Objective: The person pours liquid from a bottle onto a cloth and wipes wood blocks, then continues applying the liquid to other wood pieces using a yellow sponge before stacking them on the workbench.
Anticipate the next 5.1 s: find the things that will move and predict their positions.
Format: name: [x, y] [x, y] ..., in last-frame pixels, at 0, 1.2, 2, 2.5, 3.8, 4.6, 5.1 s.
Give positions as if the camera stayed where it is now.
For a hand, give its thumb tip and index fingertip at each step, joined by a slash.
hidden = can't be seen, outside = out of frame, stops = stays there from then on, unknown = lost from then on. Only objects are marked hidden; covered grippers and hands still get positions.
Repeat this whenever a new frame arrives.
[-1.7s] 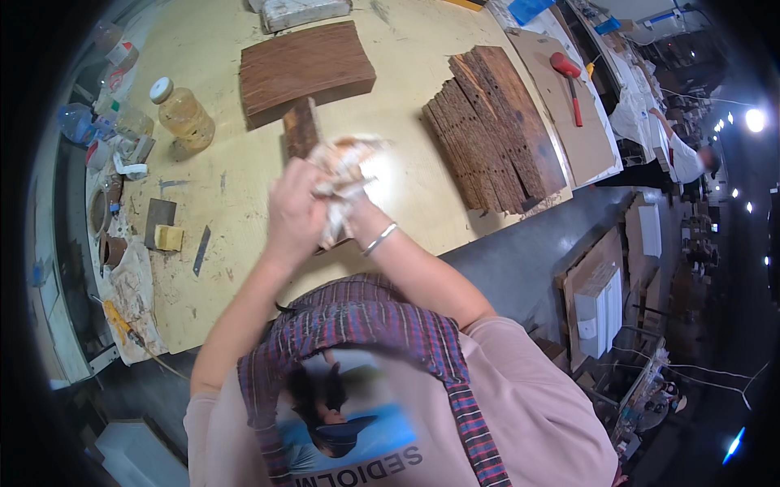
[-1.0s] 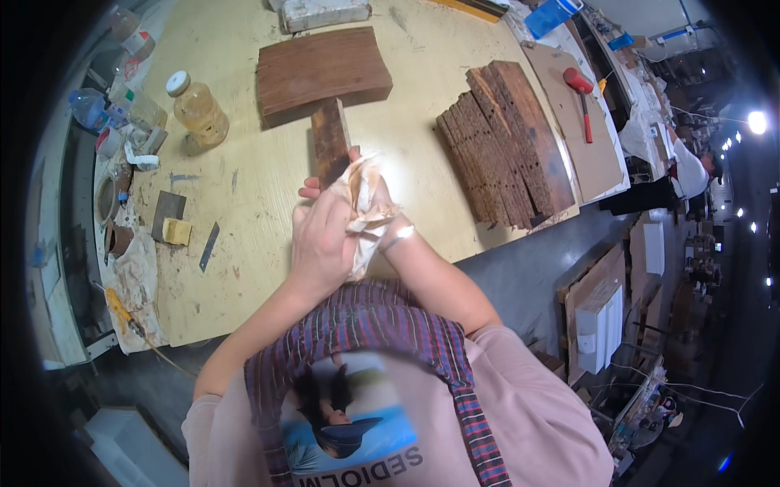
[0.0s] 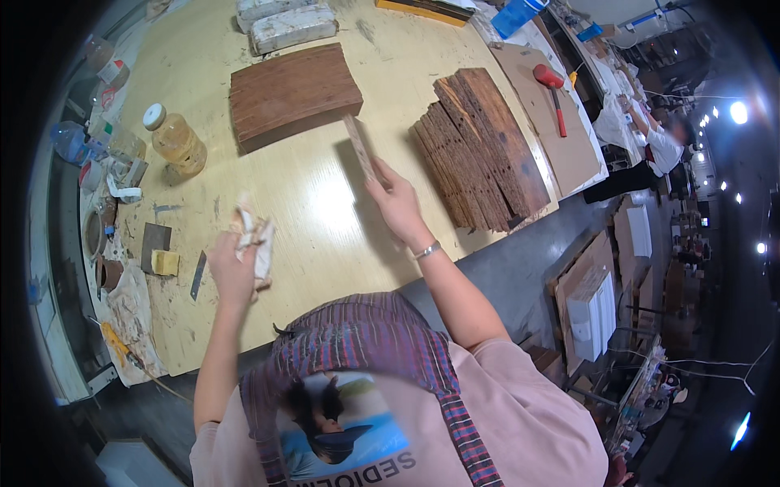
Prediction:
stained white cloth: [255, 241] [263, 243] [318, 253] [235, 243] [280, 211] [198, 222] [205, 218]
dark wooden plank: [369, 164] [413, 183] stops
dark wooden plank: hidden [290, 145] [312, 190] [336, 209] stops
white-capped bottle of amber liquid: [177, 141] [177, 141] [177, 141] [177, 141] [177, 141] [184, 128] [184, 98]
left hand: [254, 246]/[244, 243] [264, 256]/[254, 247] [308, 260]/[315, 244] [204, 240]/[232, 218] [271, 233]/[276, 205] [162, 218]/[164, 203] [166, 210]/[173, 193]
right hand: [370, 180]/[376, 158] [324, 145]/[324, 138] [341, 214]/[337, 218] [360, 218]/[366, 208] [325, 144]/[310, 149] [166, 161]/[161, 151] [175, 161]/[178, 150]

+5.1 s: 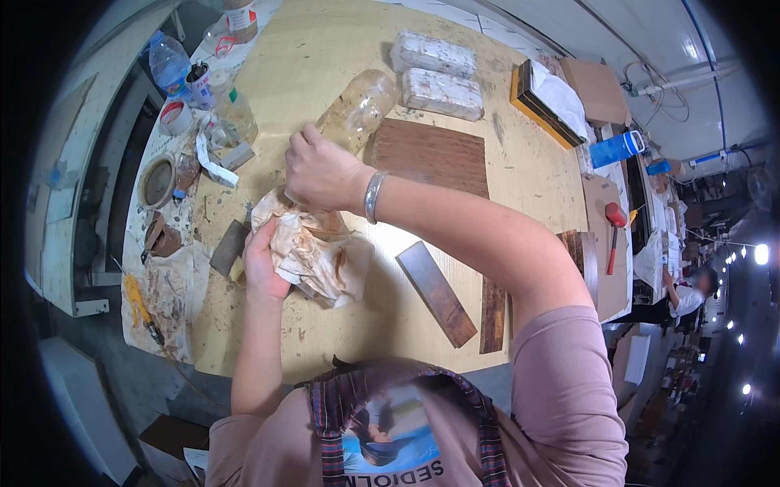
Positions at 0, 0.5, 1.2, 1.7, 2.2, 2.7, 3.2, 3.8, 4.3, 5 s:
stained white cloth: [311, 250] [288, 238] [388, 167] [395, 181] [378, 148] [367, 143] [372, 149] [365, 131] [348, 148] [334, 171]
stack of wooden planks: [433, 158] [433, 158] [428, 167] [426, 159] [430, 169] [420, 170] stops
white-capped bottle of amber liquid: [346, 122] [301, 128] [292, 125] stops
left hand: [270, 219]/[283, 204] [247, 223]/[256, 206] [404, 181]/[413, 156] [413, 211]/[434, 184] [399, 145]/[400, 120] [404, 139]/[399, 124] [403, 174]/[410, 147] [426, 130]/[429, 115] [368, 167]/[372, 143] [313, 161]/[316, 156]
right hand: [309, 181]/[315, 171] [270, 151]/[270, 143] [449, 217]/[460, 161] [444, 208]/[457, 159] [461, 150]/[472, 131] [459, 151]/[463, 136] [459, 154]/[462, 139] [463, 156]/[463, 140] [457, 151]/[466, 135] [444, 217]/[450, 176]

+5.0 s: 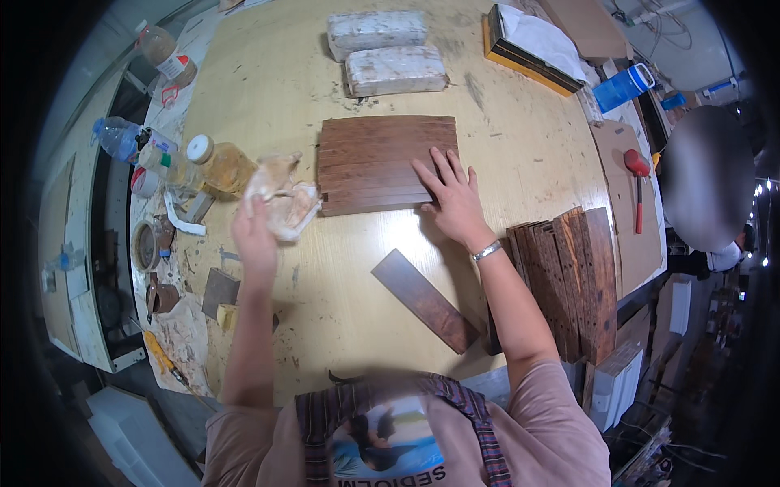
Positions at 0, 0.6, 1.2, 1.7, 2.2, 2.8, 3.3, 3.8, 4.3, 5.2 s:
stained white cloth: [283, 198] [292, 199] [317, 175] [318, 174] [319, 174] [296, 178] [277, 192] [292, 202] [279, 256] [276, 248]
dark glossy wooden plank: hidden hidden hidden hidden hidden [362, 209] [362, 209] [388, 208] [385, 198] [380, 194]
stack of wooden planks: [388, 164] [386, 164] [391, 156] [388, 153] [387, 153] [388, 143] stops
left hand: [255, 198]/[264, 187] [287, 198]/[296, 186] [332, 219]/[343, 187] [339, 217]/[345, 184] [327, 213]/[336, 185] [307, 198]/[318, 173] [282, 210]/[286, 188] [277, 180]/[279, 178] [242, 249]/[255, 240] [249, 260]/[266, 252]
right hand: [425, 210]/[419, 163] [399, 185]/[417, 138] [364, 152]/[381, 117] [359, 129]/[382, 98] [360, 117]/[380, 99] [368, 197]/[386, 142] [364, 197]/[382, 144] [378, 249]/[380, 193] [384, 243]/[390, 197] [410, 292]/[430, 258]

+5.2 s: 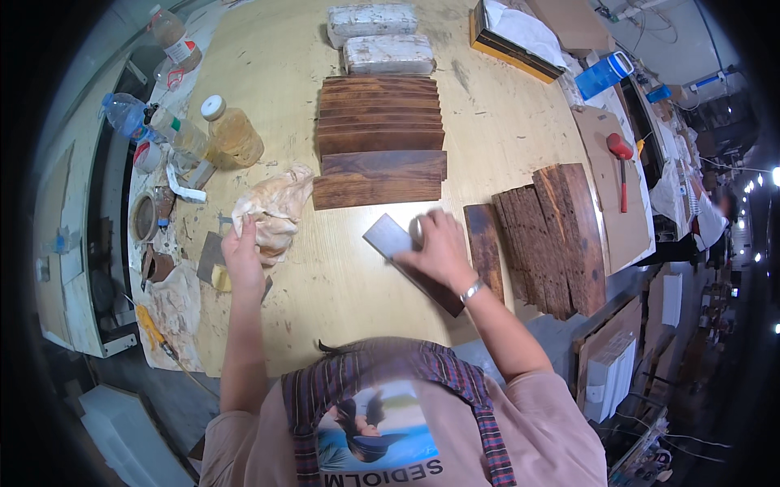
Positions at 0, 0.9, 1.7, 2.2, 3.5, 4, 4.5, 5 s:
stained white cloth: [273, 212] [423, 309] [329, 271] stops
dark wooden plank: [414, 264] [420, 235] [423, 249] [407, 242] [434, 222] [441, 203] [464, 213] [462, 222]
yellow sponge: [222, 279] [222, 279] [222, 279] [224, 274] [367, 307] [334, 284] [326, 239] [397, 336]
left hand: [247, 214]/[264, 210] [416, 367]/[444, 358] [260, 292]/[258, 282] [232, 284]/[207, 270] [374, 324]/[351, 321] [343, 298]/[329, 262] [336, 265]/[321, 224] [393, 349]/[393, 321]
right hand: [400, 255]/[420, 222] [441, 242]/[411, 242] [455, 236]/[401, 230] [436, 223]/[383, 223] [479, 214]/[429, 196] [463, 201]/[429, 170] [482, 205]/[454, 189] [497, 217]/[451, 204]

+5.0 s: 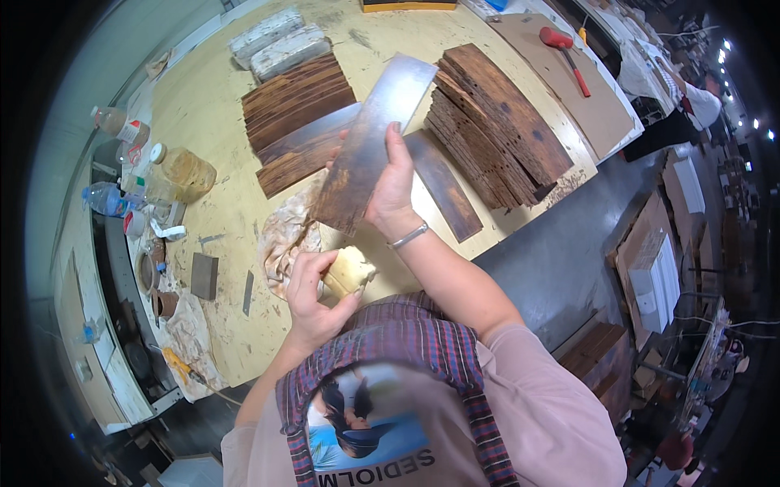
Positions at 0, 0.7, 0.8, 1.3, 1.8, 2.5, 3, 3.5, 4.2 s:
dark wooden plank: [372, 144] [285, 185] [290, 208] [277, 213] [262, 266] [236, 249] [233, 283] [183, 203] [222, 264]
yellow sponge: [349, 272] [340, 249] [293, 208] [348, 260] [226, 156] [234, 179] [247, 215] [298, 233] [207, 181]
left hand: [353, 287]/[336, 256] [337, 266]/[329, 225] [304, 231]/[287, 192] [345, 277]/[343, 236] [236, 168]/[219, 144] [246, 191]/[229, 161] [242, 235]/[257, 185] [302, 253]/[301, 215] [224, 185]/[203, 170]
right hand: [399, 123]/[351, 132] [341, 152]/[304, 171] [332, 157]/[293, 182] [331, 173]/[294, 201] [333, 204]/[296, 236] [355, 196]/[313, 233] [335, 205]/[315, 235] [329, 166]/[321, 152] [330, 200]/[313, 210]

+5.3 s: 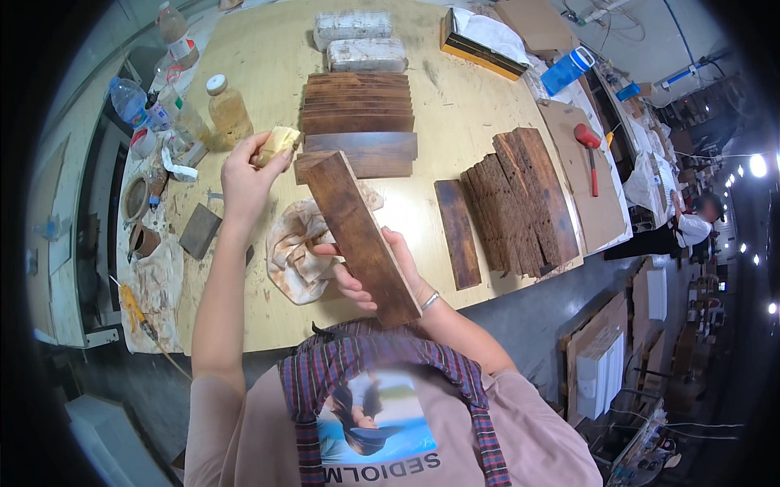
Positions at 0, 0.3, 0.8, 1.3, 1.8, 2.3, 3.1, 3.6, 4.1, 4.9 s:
dark wooden plank: [362, 237] [392, 227] [452, 216] [457, 231] stops
brown grained wooden plank: [368, 169] [368, 169] [368, 169] [351, 158] [396, 194] [409, 245] [472, 264] [399, 212] [367, 227] [364, 245]
yellow sponge: [278, 145] [277, 182] [350, 238] [280, 237] [351, 245] [348, 258] [328, 238] [363, 269] [310, 188] [299, 156]
left hand: [288, 155]/[277, 137] [280, 192]/[274, 173] [343, 250]/[343, 231] [279, 248]/[277, 227] [353, 261]/[342, 227] [352, 276]/[339, 242] [337, 247]/[321, 223] [360, 284]/[361, 246] [309, 199]/[301, 169] [300, 166]/[289, 137]
right hand: [376, 222]/[320, 247] [392, 225]/[393, 207] [439, 223]/[459, 204] [368, 177]/[370, 156] [393, 193]/[364, 208] [392, 204]/[363, 216] [434, 200]/[394, 195] [396, 205]/[359, 208] [381, 238]/[351, 250] [384, 248]/[348, 272]

